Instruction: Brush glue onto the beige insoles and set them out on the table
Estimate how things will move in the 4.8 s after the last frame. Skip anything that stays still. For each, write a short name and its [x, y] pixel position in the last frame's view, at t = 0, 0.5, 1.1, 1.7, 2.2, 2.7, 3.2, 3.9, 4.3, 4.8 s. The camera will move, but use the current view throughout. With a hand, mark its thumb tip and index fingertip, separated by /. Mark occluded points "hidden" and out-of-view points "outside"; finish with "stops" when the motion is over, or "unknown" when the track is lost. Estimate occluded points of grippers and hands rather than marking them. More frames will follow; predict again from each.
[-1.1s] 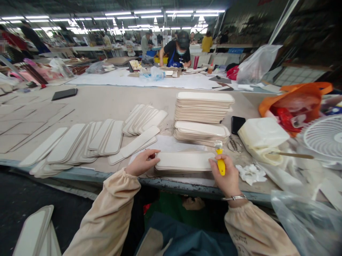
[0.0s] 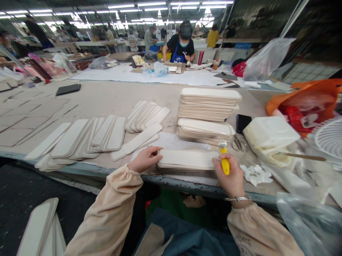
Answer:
yellow-handled glue brush: [225, 161] [225, 161] [225, 161] [225, 162] [225, 162] [225, 163] [225, 163] [225, 163] [225, 163] [237, 159]
left hand: [162, 156]/[163, 151] [162, 155]/[163, 152] [163, 155]/[163, 152] [163, 155]/[163, 153] [164, 155]/[163, 154] [165, 154]/[163, 154] [165, 154]/[163, 155] [166, 153]/[164, 154] [165, 154]/[164, 151] [164, 150]/[163, 145]
right hand: [215, 160]/[220, 159] [215, 160]/[220, 159] [215, 161]/[220, 159] [215, 162]/[220, 159] [215, 161]/[220, 160] [214, 162]/[220, 160] [215, 162]/[220, 161] [214, 162]/[219, 161] [215, 162]/[220, 160] [221, 157]/[231, 159]

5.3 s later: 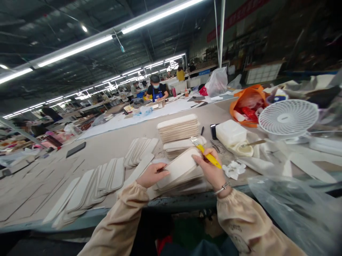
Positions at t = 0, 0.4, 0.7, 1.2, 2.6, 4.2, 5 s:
yellow-handled glue brush: [208, 155] [218, 154] [221, 154] [221, 152] [215, 157] [213, 139] [212, 141]
cream-beige insole: [178, 168] [184, 171] [185, 171] [185, 177] [191, 192] [184, 145] [190, 145]
left hand: [170, 172]/[170, 171] [170, 187]/[171, 183] [173, 189]/[172, 184] [176, 197]/[178, 190] [200, 196]/[196, 189] [167, 147]/[163, 146] [167, 144]/[167, 143]
right hand: [195, 157]/[205, 156] [206, 154]/[215, 153] [208, 153]/[216, 153] [208, 152]/[217, 151] [202, 162]/[210, 157] [204, 139]/[210, 139] [203, 143]/[208, 142]

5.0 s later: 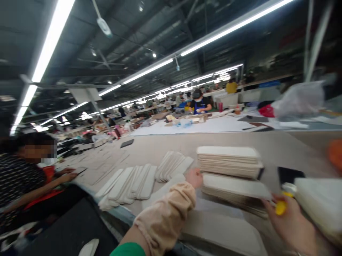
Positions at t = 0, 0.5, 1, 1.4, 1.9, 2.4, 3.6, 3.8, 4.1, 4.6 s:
yellow-handled glue brush: [283, 202] [259, 209] [233, 216] [211, 223] [196, 218] [203, 220] [248, 229] [207, 223] [202, 225] [261, 243]
left hand: [204, 175]/[205, 173] [174, 211]/[173, 198] [182, 239]/[178, 201] [184, 236]/[183, 203] [185, 236]/[181, 200] [186, 238]/[180, 199] [185, 234]/[180, 199] [186, 238]/[180, 199] [186, 236]/[180, 199] [185, 234]/[181, 200]

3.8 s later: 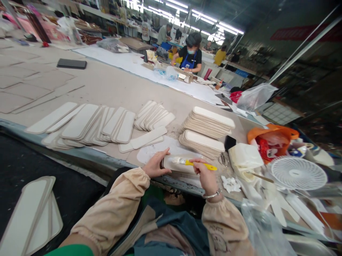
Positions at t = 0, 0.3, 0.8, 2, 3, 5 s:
yellow-handled glue brush: [196, 164] [189, 165] [222, 173] [228, 175] [207, 177] [242, 192]
left hand: [170, 172]/[169, 148] [170, 171]/[170, 147] [170, 170]/[171, 148] [170, 170]/[172, 150] [170, 169]/[171, 150] [146, 142]/[145, 136]
right hand: [195, 164]/[191, 163] [190, 166]/[185, 166] [219, 172]/[215, 171] [224, 173]/[220, 171] [203, 175]/[198, 172] [241, 189]/[239, 186]

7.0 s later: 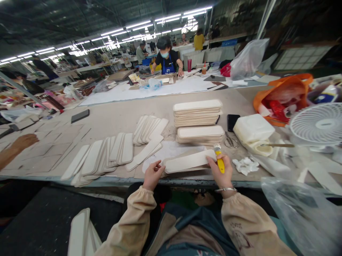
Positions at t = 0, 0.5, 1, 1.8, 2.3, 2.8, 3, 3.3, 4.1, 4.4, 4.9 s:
yellow-handled glue brush: [220, 161] [219, 160] [193, 167] [221, 162] [223, 162] [238, 162] [244, 164] [244, 163] [246, 163] [246, 163] [247, 160]
cream-beige insole: [190, 161] [189, 161] [187, 162] [187, 163] [188, 162] [194, 165] [198, 170] [201, 172] [204, 172] [203, 173] [201, 170]
left hand: [164, 166]/[161, 162] [167, 167]/[164, 161] [169, 166]/[165, 161] [170, 166]/[165, 162] [169, 164]/[165, 162] [177, 172]/[171, 170] [185, 179]/[182, 174] [192, 183]/[189, 177] [192, 186]/[190, 176] [194, 188]/[191, 179] [193, 182]/[191, 176]
right hand: [208, 159]/[217, 159] [208, 158]/[216, 159] [189, 174]/[190, 172] [214, 161]/[216, 161] [214, 162]/[219, 161] [226, 162]/[233, 163] [232, 160]/[240, 162] [232, 160]/[240, 162] [233, 160]/[241, 161] [234, 159]/[242, 162] [238, 155]/[243, 159]

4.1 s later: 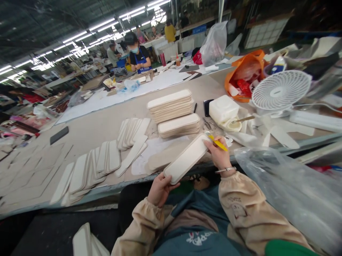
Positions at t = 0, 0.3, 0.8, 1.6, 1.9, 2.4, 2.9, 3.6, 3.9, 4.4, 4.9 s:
yellow-handled glue brush: [217, 142] [217, 142] [216, 139] [210, 123] [202, 142] [167, 153] [244, 124] [252, 119] [261, 125] [228, 129] [166, 152]
cream-beige insole: [186, 159] [186, 161] [183, 158] [178, 123] stops
left hand: [172, 175]/[173, 167] [175, 176]/[174, 169] [172, 171]/[172, 166] [151, 146]/[148, 141] [154, 174]/[147, 157] [155, 171]/[149, 155] [157, 167]/[153, 155] [158, 168]/[151, 154] [158, 167]/[152, 154] [158, 168]/[150, 153] [159, 171]/[147, 152]
right hand: [206, 142]/[214, 142] [207, 142]/[214, 142] [208, 137]/[214, 140] [201, 124]/[205, 122] [198, 143]/[197, 141] [166, 150]/[167, 153] [239, 120]/[238, 128] [243, 117]/[243, 124] [254, 115]/[252, 122] [234, 125]/[236, 131] [164, 148]/[166, 151]

